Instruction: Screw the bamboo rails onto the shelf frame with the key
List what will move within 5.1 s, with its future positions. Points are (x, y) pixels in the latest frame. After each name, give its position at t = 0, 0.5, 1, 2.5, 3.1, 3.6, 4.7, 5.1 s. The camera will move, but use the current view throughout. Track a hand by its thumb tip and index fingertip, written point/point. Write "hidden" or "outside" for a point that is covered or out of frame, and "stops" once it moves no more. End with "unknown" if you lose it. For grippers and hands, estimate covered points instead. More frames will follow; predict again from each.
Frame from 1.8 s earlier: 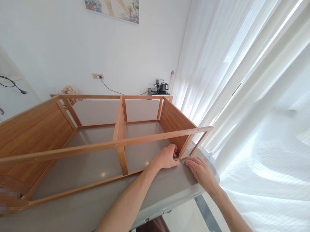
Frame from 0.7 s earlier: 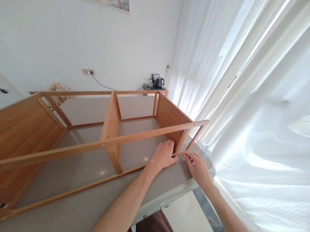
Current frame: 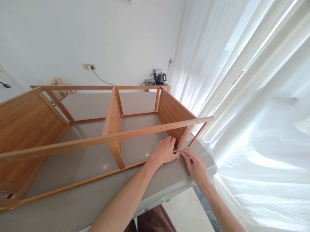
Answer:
bamboo shelf frame: (113, 122) (115, 122) (116, 122) (114, 122) (115, 121) (118, 122) stops

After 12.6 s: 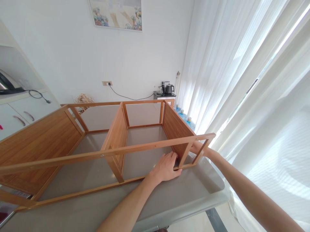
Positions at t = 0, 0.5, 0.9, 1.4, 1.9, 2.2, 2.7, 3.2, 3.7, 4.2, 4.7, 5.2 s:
bamboo shelf frame: (116, 139) (117, 139) (119, 135) (123, 128) (122, 133) (122, 133) (126, 132) (127, 132) (130, 131) (131, 126) stops
left hand: (181, 171)/(178, 162) (181, 170)/(177, 162) (181, 164)/(177, 157) (181, 158)/(175, 149) (123, 191)/(123, 186) (120, 180)/(119, 171) (128, 175)/(126, 172) (132, 174)/(128, 172) (136, 171)/(133, 170) (140, 164)/(137, 164) (143, 159)/(139, 158) (136, 166)/(134, 162)

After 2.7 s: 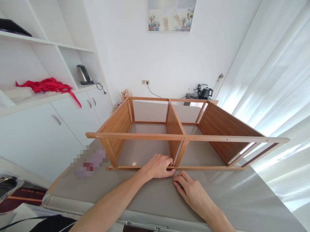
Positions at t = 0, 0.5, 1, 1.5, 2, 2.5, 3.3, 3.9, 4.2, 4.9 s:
bamboo shelf frame: (175, 130) (177, 130) (179, 129) (179, 126) (180, 123) (182, 124) (183, 125) stops
small metal hex key: hidden hidden hidden hidden hidden hidden (197, 158) (199, 157) (204, 155) (134, 161)
left hand: (173, 171)/(170, 167) (178, 172)/(173, 169) (182, 170)/(178, 168) (185, 165)/(181, 164) (187, 161)/(182, 158) (183, 166)/(180, 161) (169, 181)/(171, 178) (137, 165)/(131, 171) (122, 175)/(122, 171) (123, 165)/(134, 142)
right hand: (178, 183)/(176, 185) (199, 188)/(196, 189) (205, 187)/(201, 187) (200, 171)/(197, 173) (195, 160)/(193, 162) (197, 161)/(193, 162) (202, 159)/(199, 159) (204, 156)/(201, 154) (208, 155)/(207, 154) (138, 163)/(128, 161)

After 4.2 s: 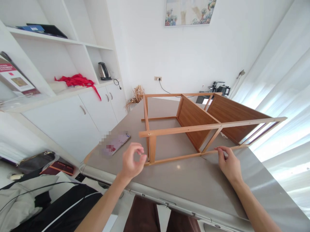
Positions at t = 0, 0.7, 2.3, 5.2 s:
small metal hex key: (216, 150) (157, 139) hidden hidden
left hand: (143, 153)/(142, 150) (147, 142)/(155, 126) (145, 130)/(148, 130) (144, 135)/(146, 136)
right hand: (219, 150)/(218, 149) (160, 142)/(152, 138) unknown

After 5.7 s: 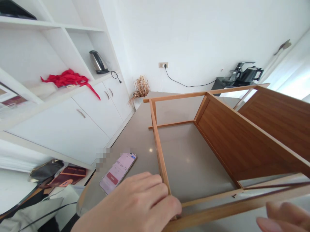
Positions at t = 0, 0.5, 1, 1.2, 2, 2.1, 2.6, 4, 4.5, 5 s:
bamboo shelf frame: (240, 142) (256, 187) (265, 196) (274, 201) (274, 196) (272, 196) (268, 191) (270, 192) (269, 194) (267, 192)
left hand: (166, 217)/(170, 219) (165, 228)/(173, 222) outside/(174, 218) outside/(179, 218) outside/(177, 222) outside/(177, 223) outside/(178, 221) outside/(182, 217) outside/(181, 219) outside/(182, 224)

